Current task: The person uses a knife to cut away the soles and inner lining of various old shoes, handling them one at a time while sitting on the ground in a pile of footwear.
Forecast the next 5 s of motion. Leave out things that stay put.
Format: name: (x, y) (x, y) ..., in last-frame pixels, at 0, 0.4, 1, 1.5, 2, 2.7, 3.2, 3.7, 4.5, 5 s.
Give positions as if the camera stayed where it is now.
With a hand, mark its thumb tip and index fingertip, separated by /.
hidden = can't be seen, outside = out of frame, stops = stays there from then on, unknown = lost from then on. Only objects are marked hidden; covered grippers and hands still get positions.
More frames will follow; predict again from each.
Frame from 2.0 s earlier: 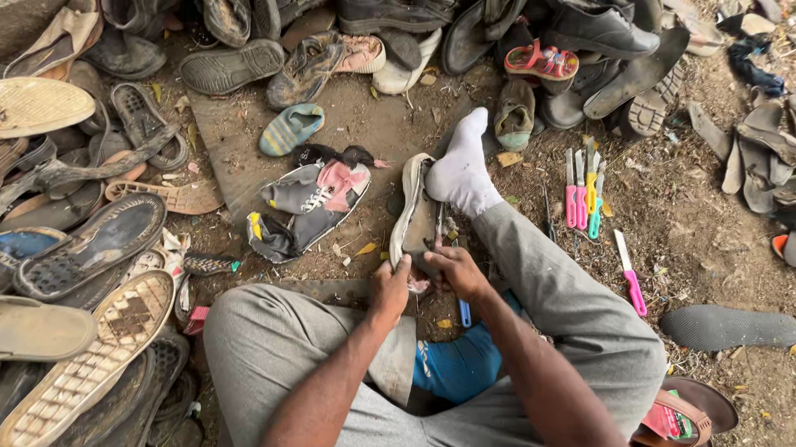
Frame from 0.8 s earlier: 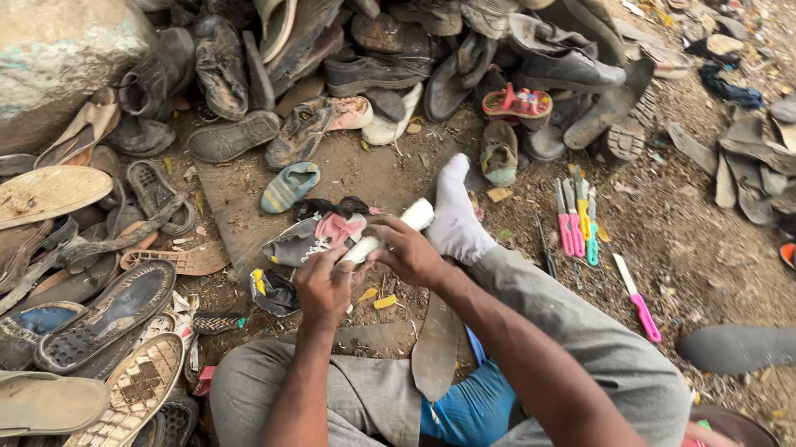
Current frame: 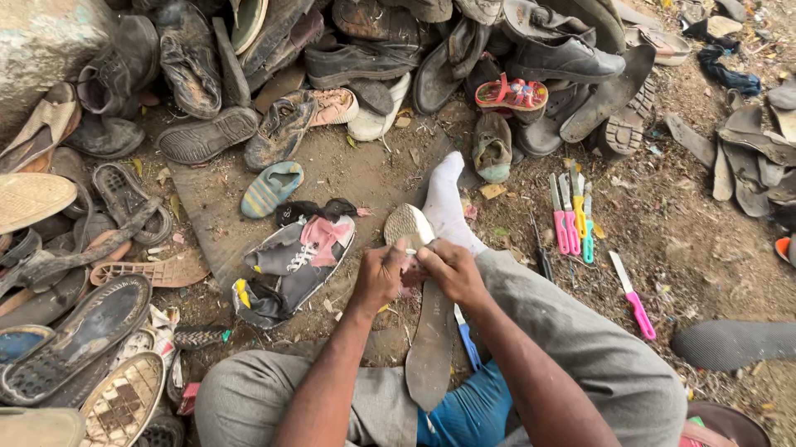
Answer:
white rubber shoe sole: (408, 238) (414, 255) (318, 247) (322, 266) (381, 306) (396, 302) (397, 324) (385, 323) (350, 298) outside
reddish-brown sole lining: hidden (421, 359) (383, 390) (596, 343) (663, 320) outside stops
pink fabric scrap: hidden hidden (290, 286) (289, 301) (361, 375) (338, 405) (356, 383) (330, 396) outside outside
left hand: (398, 242)/(416, 257) (393, 247)/(413, 255) (230, 226)/(249, 240) (226, 232)/(256, 242) (329, 259)/(343, 255) (369, 293)/(383, 283) (358, 265)/(357, 273) (351, 257)/(348, 270) (280, 235)/(295, 264) outside
right hand: (420, 252)/(424, 262) (416, 301)/(423, 290) (436, 355)/(438, 367) (660, 368)/(653, 354) (460, 342)/(463, 318) (374, 309)/(380, 319) (403, 331)/(410, 347) (377, 310)/(368, 316) (503, 309)/(509, 273) (444, 315)/(440, 305)

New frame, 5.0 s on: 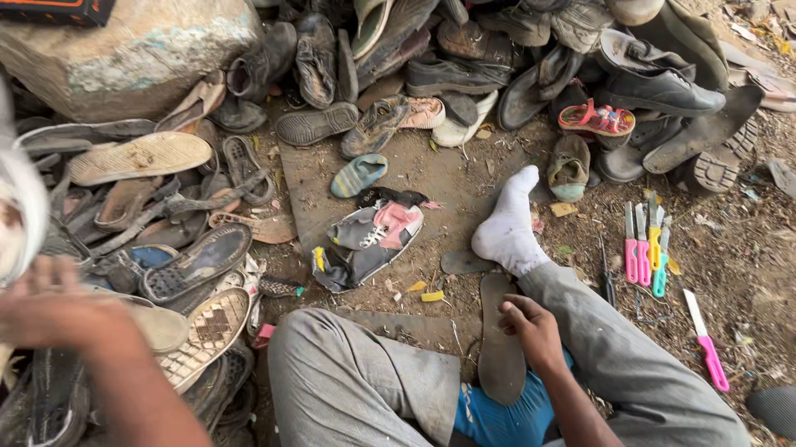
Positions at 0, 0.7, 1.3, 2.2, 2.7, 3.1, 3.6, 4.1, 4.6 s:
grey-brown insole: (500, 338) (500, 338) (500, 338) (500, 338) (569, 332) (505, 330) hidden hidden hidden
grey and pink sneaker upper: (367, 243) (381, 226) hidden hidden hidden hidden hidden hidden hidden
small teal striped shoe: (358, 175) (358, 175) (357, 167) (400, 243) (396, 250) (396, 254) (401, 247) (459, 268) (452, 269)
blue-handled knife: hidden hidden hidden (522, 321) (573, 360) (526, 354) outside (489, 341) (485, 313)
left hand: (46, 272)/(67, 257) (384, 251)/(379, 231) (370, 194)/(352, 176) (385, 246)/(391, 233) (380, 261)/(375, 247) (377, 262)/(376, 245) (386, 261)/(383, 257) (451, 277)/(451, 277) (450, 279)/(444, 285)
right hand: (505, 308)/(502, 301) (423, 256)/(428, 195) (468, 241)/(476, 211) (514, 346)/(532, 320) (565, 326)/(566, 317) (506, 319)/(511, 322) outside (494, 358)/(491, 341) (487, 321)/(488, 316)

